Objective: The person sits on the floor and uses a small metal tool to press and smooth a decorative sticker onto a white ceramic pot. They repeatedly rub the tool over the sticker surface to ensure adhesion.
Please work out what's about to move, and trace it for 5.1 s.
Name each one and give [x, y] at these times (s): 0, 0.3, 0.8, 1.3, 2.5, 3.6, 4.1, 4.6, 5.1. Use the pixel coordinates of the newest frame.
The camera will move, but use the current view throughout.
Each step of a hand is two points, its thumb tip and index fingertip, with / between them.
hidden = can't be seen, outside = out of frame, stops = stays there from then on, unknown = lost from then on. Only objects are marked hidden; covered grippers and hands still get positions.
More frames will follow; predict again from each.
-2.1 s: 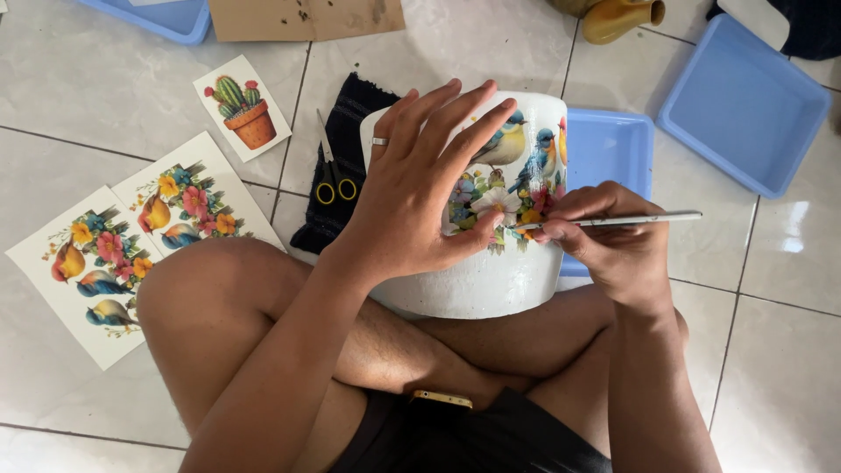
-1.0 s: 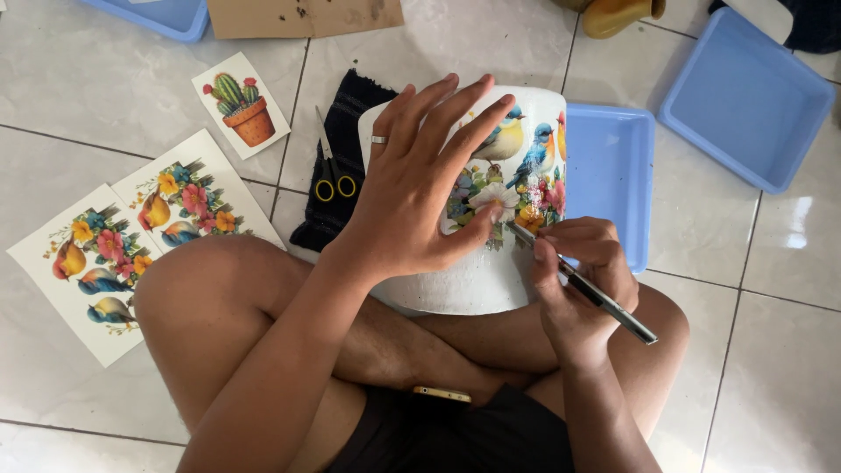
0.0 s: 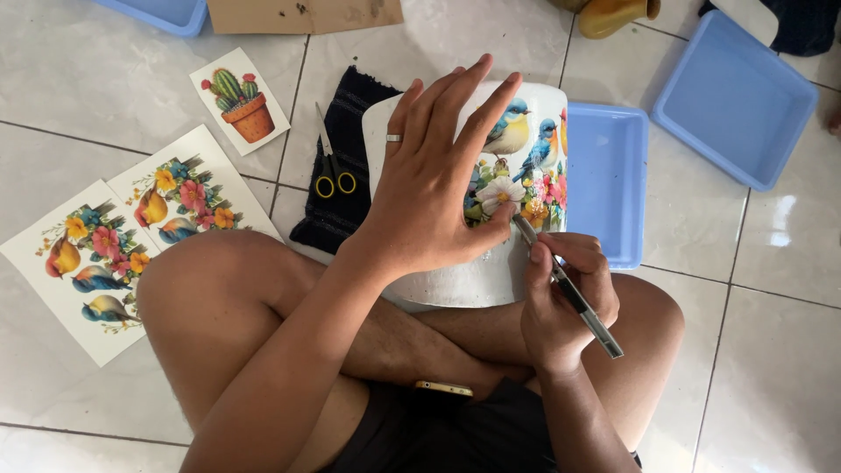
metal craft knife: [568, 285] [565, 290] [569, 292] [563, 288] [532, 300] [575, 280] [570, 282] [554, 301] [593, 282]
left hand: [511, 203]/[515, 85] [511, 202]/[512, 86] [513, 195]/[509, 67] [509, 204]/[506, 74] [512, 197]/[511, 82] stops
right hand: [542, 245]/[546, 248] [541, 250]/[545, 250] [547, 253]/[552, 253] [541, 249]/[544, 249] [517, 259]/[524, 262] [536, 259]/[544, 257] [537, 258]/[543, 259] [527, 259]/[535, 265] [564, 250]/[568, 243]

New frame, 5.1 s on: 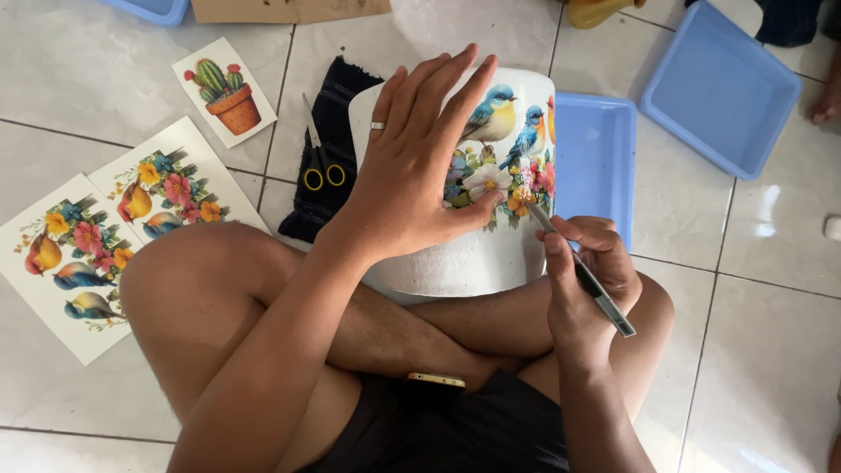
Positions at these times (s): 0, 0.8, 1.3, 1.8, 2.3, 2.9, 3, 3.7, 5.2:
metal craft knife: [581, 269] [546, 288] [546, 284] [544, 285] [519, 292] [565, 268] [567, 265] [570, 262] [542, 291]
right hand: [553, 237]/[557, 230] [528, 246]/[532, 241] [526, 244]/[530, 239] [525, 244]/[530, 239] [508, 250]/[518, 249] [533, 244]/[542, 236] [531, 245]/[539, 236] [531, 240]/[537, 236] [519, 253]/[534, 262]

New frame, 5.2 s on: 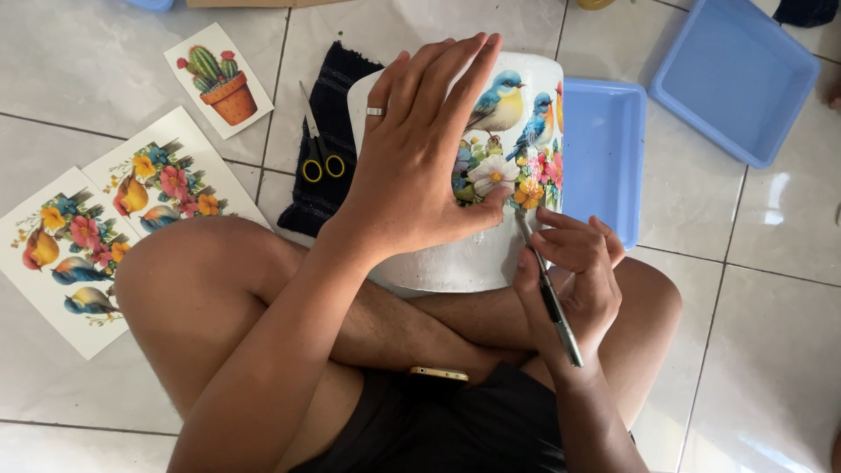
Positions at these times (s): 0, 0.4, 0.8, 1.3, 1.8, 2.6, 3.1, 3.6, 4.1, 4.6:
metal craft knife: [548, 289] [579, 267] [578, 276] [538, 299] [576, 274] [524, 301] [548, 297] [563, 294] [559, 294] [526, 306]
right hand: [524, 249]/[540, 258] [539, 248]/[549, 242] [537, 247]/[551, 245] [521, 256]/[535, 258] [539, 253]/[549, 247] [522, 254]/[528, 260] [525, 255]/[539, 259] [538, 260]/[547, 255] [534, 254]/[545, 256] [521, 260]/[534, 262]

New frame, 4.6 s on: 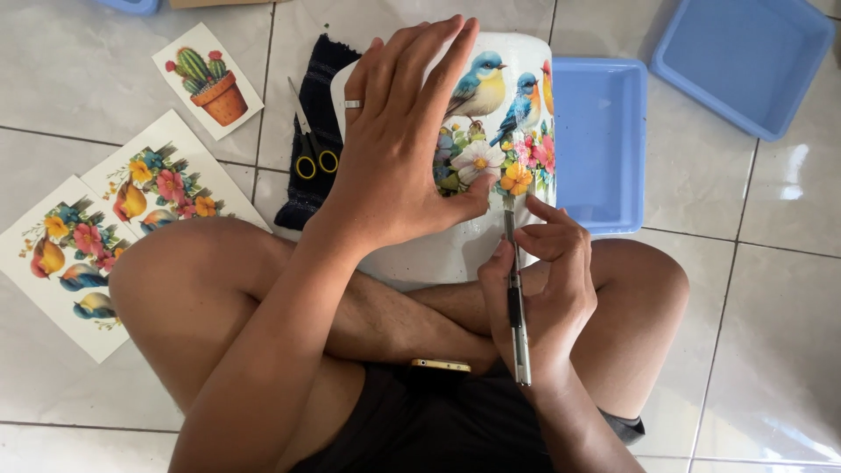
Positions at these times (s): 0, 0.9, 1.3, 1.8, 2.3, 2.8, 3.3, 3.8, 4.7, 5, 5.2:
metal craft knife: [515, 296] [582, 301] [584, 277] [566, 270] [558, 283] [562, 285] [557, 283] [547, 284] [549, 268] stops
white ceramic pot with bird sticker: [448, 158] [468, 169] [465, 161] [459, 157] stops
left hand: [494, 167]/[473, 33] [566, 84]/[517, 55] [526, 111]/[509, 8] [508, 188]/[477, 36] [506, 187]/[472, 37] [513, 183]/[471, 41] [503, 166]/[466, 36] [498, 159]/[465, 35] stops
right hand: [509, 248]/[522, 250] [550, 252]/[555, 244] [548, 247]/[551, 236] [528, 239]/[530, 234] [522, 249]/[525, 240] [527, 251]/[530, 243] [523, 249]/[525, 244] [513, 246]/[514, 239] [517, 229]/[520, 221] stops

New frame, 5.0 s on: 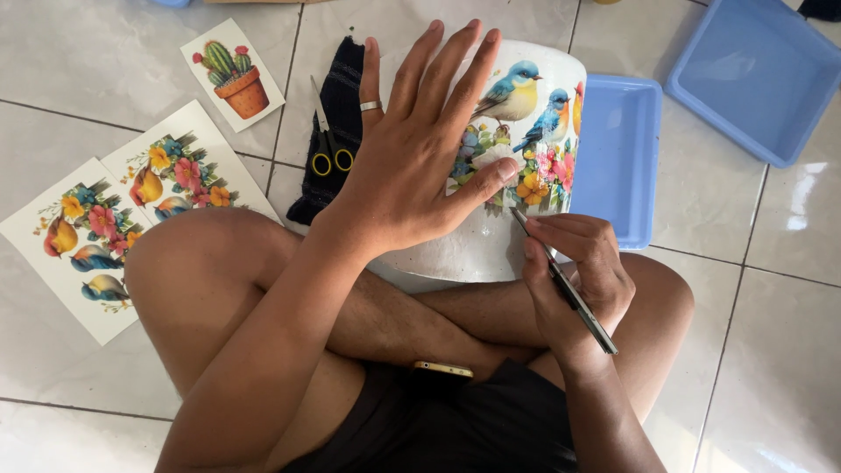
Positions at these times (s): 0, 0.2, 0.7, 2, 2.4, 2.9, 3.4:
metal craft knife: [564, 280] [566, 274] [566, 270] [576, 276] [576, 281] [635, 314] [640, 307]
white ceramic pot with bird sticker: [473, 160] [474, 160] [472, 161] [474, 161] [474, 163] [484, 177] [484, 177]
left hand: [518, 161]/[493, 42] [517, 160]/[495, 42] [515, 159]/[493, 42] [515, 156]/[494, 42] [514, 158]/[494, 45] [502, 286]/[525, 229] [496, 331]/[507, 336]
right hand: [531, 237]/[531, 232] [533, 232]/[535, 227] [530, 224]/[531, 221] [537, 229]/[541, 232] [534, 231]/[542, 237] [613, 270]/[612, 266] [621, 269]/[616, 262]

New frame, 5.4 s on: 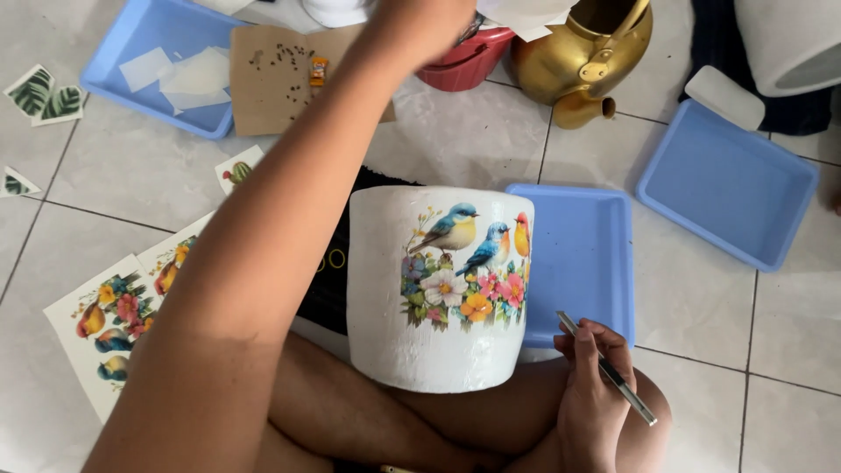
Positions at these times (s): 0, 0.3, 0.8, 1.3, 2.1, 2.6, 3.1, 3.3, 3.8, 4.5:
metal craft knife: [606, 367] [604, 383] [549, 391] [530, 386] [502, 399] [481, 400] [534, 367] stops
white ceramic pot with bird sticker: [439, 288] [435, 294] [436, 277] [442, 271] [441, 269] [441, 262] stops
left hand: outside/[458, 10] [453, 272]/[490, 235] [454, 402]/[458, 349] [445, 370]/[452, 336] [451, 362]/[457, 331] [461, 356]/[461, 326] [451, 363]/[456, 327] [453, 363]/[456, 326] [455, 373]/[456, 327] [452, 374]/[459, 324]
right hand: [587, 329]/[580, 326] [586, 342]/[575, 341] [521, 362]/[522, 345] [502, 353]/[504, 342] [485, 353]/[491, 348] [474, 356]/[484, 348] [502, 345]/[506, 336] stops

